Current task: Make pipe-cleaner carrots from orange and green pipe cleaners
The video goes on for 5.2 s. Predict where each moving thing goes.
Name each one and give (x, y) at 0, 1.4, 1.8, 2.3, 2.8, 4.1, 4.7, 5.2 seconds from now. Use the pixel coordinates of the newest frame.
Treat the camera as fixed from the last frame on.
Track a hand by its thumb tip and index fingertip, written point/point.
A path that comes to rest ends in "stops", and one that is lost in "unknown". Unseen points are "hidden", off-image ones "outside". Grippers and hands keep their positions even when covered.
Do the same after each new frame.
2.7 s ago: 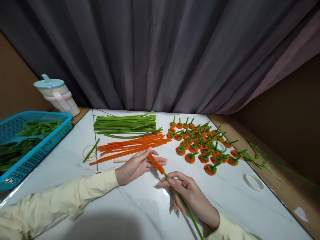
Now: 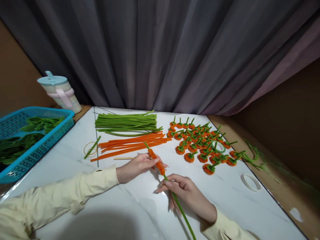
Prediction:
green pipe cleaner with orange coil: (164, 175) (164, 166) (167, 166) (159, 171) (157, 168) (143, 151) (141, 146) (139, 145)
left hand: (160, 158)/(162, 164) (144, 142)/(147, 141) (158, 162)/(162, 152) (161, 168)/(160, 177) (157, 167)/(155, 174) (150, 147)/(142, 155) (145, 142)/(135, 151) (143, 143)/(136, 148)
right hand: (166, 180)/(162, 187) (181, 182)/(181, 188) (186, 180)/(187, 185) (183, 172)/(175, 167) (186, 165)/(179, 165) (139, 188)/(134, 187) (143, 174)/(143, 173) (146, 173)/(146, 176)

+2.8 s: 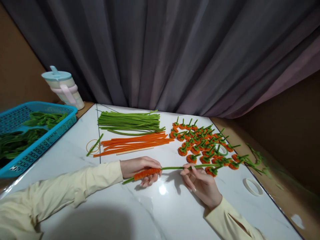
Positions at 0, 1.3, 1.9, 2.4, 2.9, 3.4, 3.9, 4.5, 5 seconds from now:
green pipe cleaner with orange coil: (161, 169) (148, 151) (145, 146) (143, 145) (144, 146) (145, 147) (154, 142) (156, 140) (152, 139)
left hand: (161, 168)/(159, 175) (154, 147)/(146, 155) (149, 143)/(138, 151) (147, 143)/(140, 148) (147, 143)/(143, 146) (150, 144)/(144, 148) (153, 148)/(148, 155) (154, 146)/(154, 149) (151, 147)/(154, 152)
right hand: (191, 167)/(183, 167) (144, 189)/(139, 187) (146, 174)/(146, 174) (149, 173)/(149, 176) (149, 176)/(151, 181) (149, 176)/(151, 180) (162, 166)/(161, 169) (164, 163)/(163, 170) (162, 160)/(159, 161)

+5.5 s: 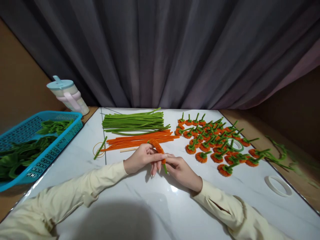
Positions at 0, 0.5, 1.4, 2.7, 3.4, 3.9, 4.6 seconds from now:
green pipe cleaner with orange coil: (155, 145) (156, 146) (153, 139) (156, 125) (153, 134) (149, 136) (158, 137)
left hand: (167, 156)/(161, 163) (159, 142)/(162, 156) (155, 138)/(144, 146) (151, 138)/(163, 133) (144, 123)/(154, 124) (145, 126)/(146, 127) (145, 125)/(153, 128)
right hand: (162, 161)/(159, 170) (163, 160)/(158, 167) (169, 175)/(168, 179) (222, 119)/(207, 119) (203, 125)/(196, 131) (212, 130)/(197, 136) (181, 158)/(170, 158)

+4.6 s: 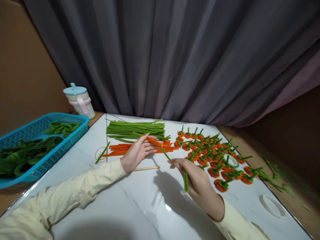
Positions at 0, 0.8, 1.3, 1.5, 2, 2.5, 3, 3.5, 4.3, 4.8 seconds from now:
green pipe cleaner with orange coil: (161, 147) (158, 160) (160, 163) (158, 166) (160, 169) (155, 176) (165, 164) (167, 161) (146, 163) (158, 152)
left hand: (149, 135)/(156, 138) (153, 135)/(159, 149) (158, 142)/(161, 149) (161, 146)/(160, 154) (160, 144)/(163, 150) (163, 153)/(163, 158) (160, 156)/(163, 153) (154, 151)/(158, 147) (159, 163)/(168, 162) (160, 156)/(163, 160)
right hand: (181, 168)/(171, 167) (192, 145)/(182, 155) (192, 143)/(184, 150) (189, 144)/(183, 150) (184, 146)/(183, 150) (175, 156)/(172, 159) (189, 167)/(185, 163) (175, 206)/(162, 194) (171, 171)/(163, 168) (169, 176)/(163, 167)

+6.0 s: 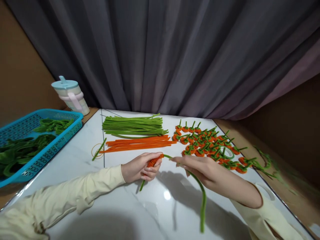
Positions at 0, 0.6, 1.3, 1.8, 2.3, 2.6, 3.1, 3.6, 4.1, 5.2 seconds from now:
green pipe cleaner with orange coil: (162, 157) (159, 161) (153, 153) (152, 150) (157, 151) (161, 152) (159, 147) stops
left hand: (162, 153)/(156, 165) (163, 156)/(160, 164) (155, 149)/(150, 157) (154, 148)/(148, 157) (158, 147)/(154, 156) (163, 147)/(159, 157) (159, 148)/(157, 151) (158, 145)/(158, 149) (159, 149)/(161, 153) (160, 148)/(163, 154)
right hand: (187, 165)/(169, 160) (179, 173)/(163, 168) (150, 187)/(155, 194) (151, 179)/(153, 191) (155, 180)/(157, 188) (161, 175)/(163, 181) (167, 167)/(163, 163) (173, 166)/(162, 159) (175, 166)/(165, 163) (173, 170)/(165, 161)

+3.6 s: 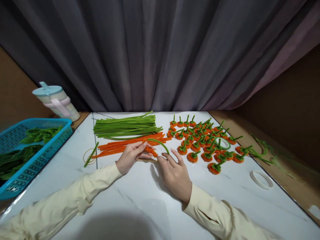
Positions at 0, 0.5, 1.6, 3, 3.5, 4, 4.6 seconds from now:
left hand: (148, 143)/(150, 147) (150, 147)/(154, 152) (150, 147)/(155, 153) (149, 145)/(153, 150) (151, 145)/(154, 151) (149, 144)/(153, 149) (151, 147)/(150, 147)
right hand: (166, 164)/(155, 158) (168, 163)/(157, 162) (167, 167)/(157, 160) (163, 162)/(159, 163) (160, 163)/(157, 165) (157, 161)/(156, 162) (156, 159)/(153, 163)

